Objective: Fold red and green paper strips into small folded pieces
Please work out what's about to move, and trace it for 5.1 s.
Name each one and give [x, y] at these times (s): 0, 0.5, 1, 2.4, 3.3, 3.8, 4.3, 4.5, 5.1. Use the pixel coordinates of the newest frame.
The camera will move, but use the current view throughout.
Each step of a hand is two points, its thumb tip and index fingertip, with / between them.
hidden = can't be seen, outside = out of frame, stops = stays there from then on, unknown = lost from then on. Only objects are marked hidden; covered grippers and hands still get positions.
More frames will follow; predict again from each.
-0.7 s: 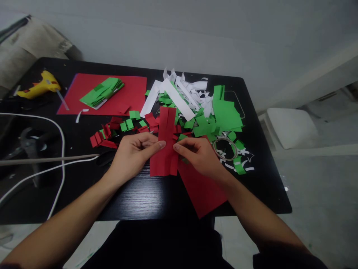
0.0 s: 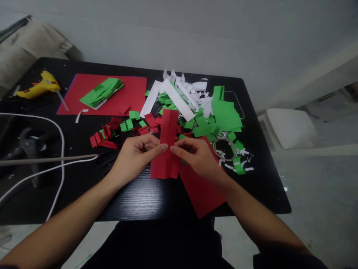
creased red paper strip: [167, 144] [172, 139] [174, 138] [170, 140] [167, 164] [166, 160] stops
left hand: [171, 145]/[163, 152] [168, 142]/[166, 146] [170, 144]/[166, 144] [168, 146]/[160, 129] [169, 163]/[170, 166] [167, 154]/[167, 152] [163, 154]/[167, 154] [165, 159]/[170, 160] [167, 156]/[167, 157]
right hand: [168, 149]/[170, 151] [173, 143]/[175, 147] [175, 141]/[177, 145] [171, 147]/[184, 124] [171, 160]/[170, 155] [174, 151]/[170, 149] [187, 148]/[181, 152] [173, 159]/[172, 152] [170, 157]/[167, 156]

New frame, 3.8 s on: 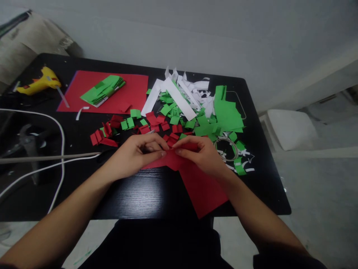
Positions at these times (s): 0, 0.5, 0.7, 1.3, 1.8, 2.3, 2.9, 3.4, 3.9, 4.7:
creased red paper strip: [167, 159] [169, 158] [169, 162] [169, 160] [170, 157] [171, 148] [175, 149] [170, 148] [168, 150] [169, 154]
left hand: [168, 153]/[168, 152] [164, 153]/[168, 154] [166, 158]/[171, 160] [168, 156]/[168, 156] [164, 154]/[163, 156] [162, 144]/[161, 148] [171, 156]/[166, 159] [161, 136]/[158, 143] [167, 145]/[163, 146] [161, 141]/[163, 145]
right hand: [175, 151]/[171, 148] [188, 148]/[182, 152] [174, 159]/[173, 151] [170, 156]/[168, 155] [178, 148]/[179, 151] [180, 140]/[179, 138] [173, 148]/[177, 136] [166, 159]/[170, 153] [169, 156]/[175, 158] [173, 150]/[175, 150]

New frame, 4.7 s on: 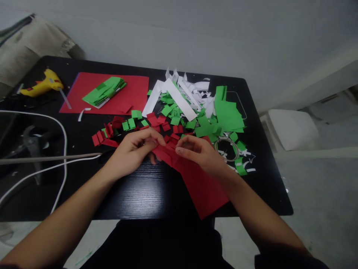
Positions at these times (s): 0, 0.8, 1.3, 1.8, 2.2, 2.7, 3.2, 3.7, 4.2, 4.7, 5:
creased red paper strip: [169, 154] [167, 151] [167, 150] [164, 146] [171, 148] [171, 154] [171, 157] [170, 154] [170, 158] stops
left hand: [162, 141]/[164, 145] [166, 145]/[163, 139] [168, 145]/[163, 136] [147, 123]/[156, 122] [174, 148]/[169, 146] [172, 148]/[168, 146] [167, 147]/[168, 150] [171, 149]/[169, 147] [172, 151]/[171, 148] [171, 148]/[171, 148] [170, 147]/[171, 147]
right hand: [174, 151]/[176, 150] [169, 154]/[169, 156] [170, 155]/[168, 153] [169, 151]/[171, 153] [173, 148]/[177, 144] [174, 149]/[178, 144] [177, 148]/[175, 146] [174, 151]/[176, 144] [175, 148]/[173, 148] stops

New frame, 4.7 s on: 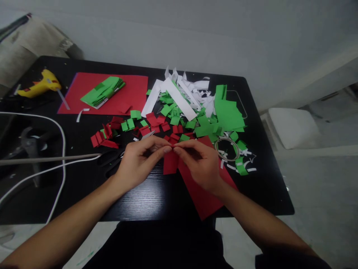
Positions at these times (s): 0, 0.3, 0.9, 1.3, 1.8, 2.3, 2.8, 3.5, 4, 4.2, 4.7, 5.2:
creased red paper strip: [171, 158] [171, 158] [171, 158] [171, 157] [169, 158] [171, 157] [172, 151] [179, 131] [170, 143] [169, 149] stops
left hand: [171, 148]/[171, 148] [170, 148]/[171, 147] [170, 148]/[171, 148] [171, 149]/[171, 149] [170, 149]/[170, 149] [170, 146]/[169, 148] [169, 145]/[170, 144] [167, 147]/[167, 146] [159, 143]/[163, 143] [163, 145]/[167, 143] [170, 156]/[176, 137] [172, 156]/[169, 142]
right hand: [175, 149]/[174, 147] [175, 148]/[174, 148] [174, 147]/[174, 147] [175, 149]/[174, 148] [174, 150]/[173, 150] [176, 146]/[175, 147] [178, 144]/[176, 144] [171, 152]/[176, 138] [167, 156]/[169, 145] [166, 159]/[169, 151] [166, 161]/[173, 151] [172, 151]/[174, 151]

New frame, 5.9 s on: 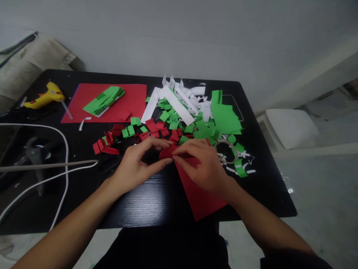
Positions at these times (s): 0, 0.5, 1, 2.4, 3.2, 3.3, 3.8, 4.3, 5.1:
creased red paper strip: [168, 152] [172, 153] [177, 153] [172, 151] [169, 157] [169, 158] [170, 172] [167, 174] [165, 177]
left hand: [171, 160]/[168, 147] [170, 161]/[170, 149] [168, 161]/[169, 147] [168, 157]/[172, 142] [168, 154]/[170, 150] [167, 153]/[170, 149] [167, 150]/[168, 148] [171, 152]/[169, 151] [170, 157]/[168, 157]
right hand: [175, 156]/[173, 157] [182, 150]/[175, 150] [183, 160]/[180, 147] [177, 148]/[174, 149] [173, 152]/[169, 155] [172, 152]/[170, 156] [175, 150]/[170, 147] [172, 159]/[171, 150] [171, 161]/[171, 154]

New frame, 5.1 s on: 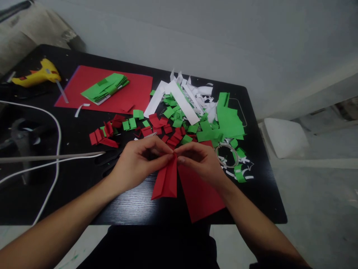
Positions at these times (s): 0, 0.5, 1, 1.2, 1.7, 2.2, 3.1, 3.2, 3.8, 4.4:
creased red paper strip: [167, 176] [171, 182] [175, 181] [177, 179] [170, 184] [176, 181] [178, 174] [178, 173] [172, 170] [169, 175]
left hand: [174, 155]/[172, 155] [172, 160]/[172, 157] [172, 161]/[172, 157] [172, 160]/[173, 157] [171, 162]/[174, 158] [170, 160]/[176, 159] [170, 155]/[174, 154] [171, 155]/[174, 154] [166, 152]/[173, 152] [157, 180]/[170, 190]
right hand: [176, 160]/[175, 153] [172, 160]/[175, 157] [178, 160]/[176, 159] [179, 159]/[176, 160] [178, 165]/[174, 162] [177, 165]/[174, 165] [174, 167]/[174, 163] [174, 166]/[174, 163] [171, 164]/[176, 156] [174, 163]/[174, 157]

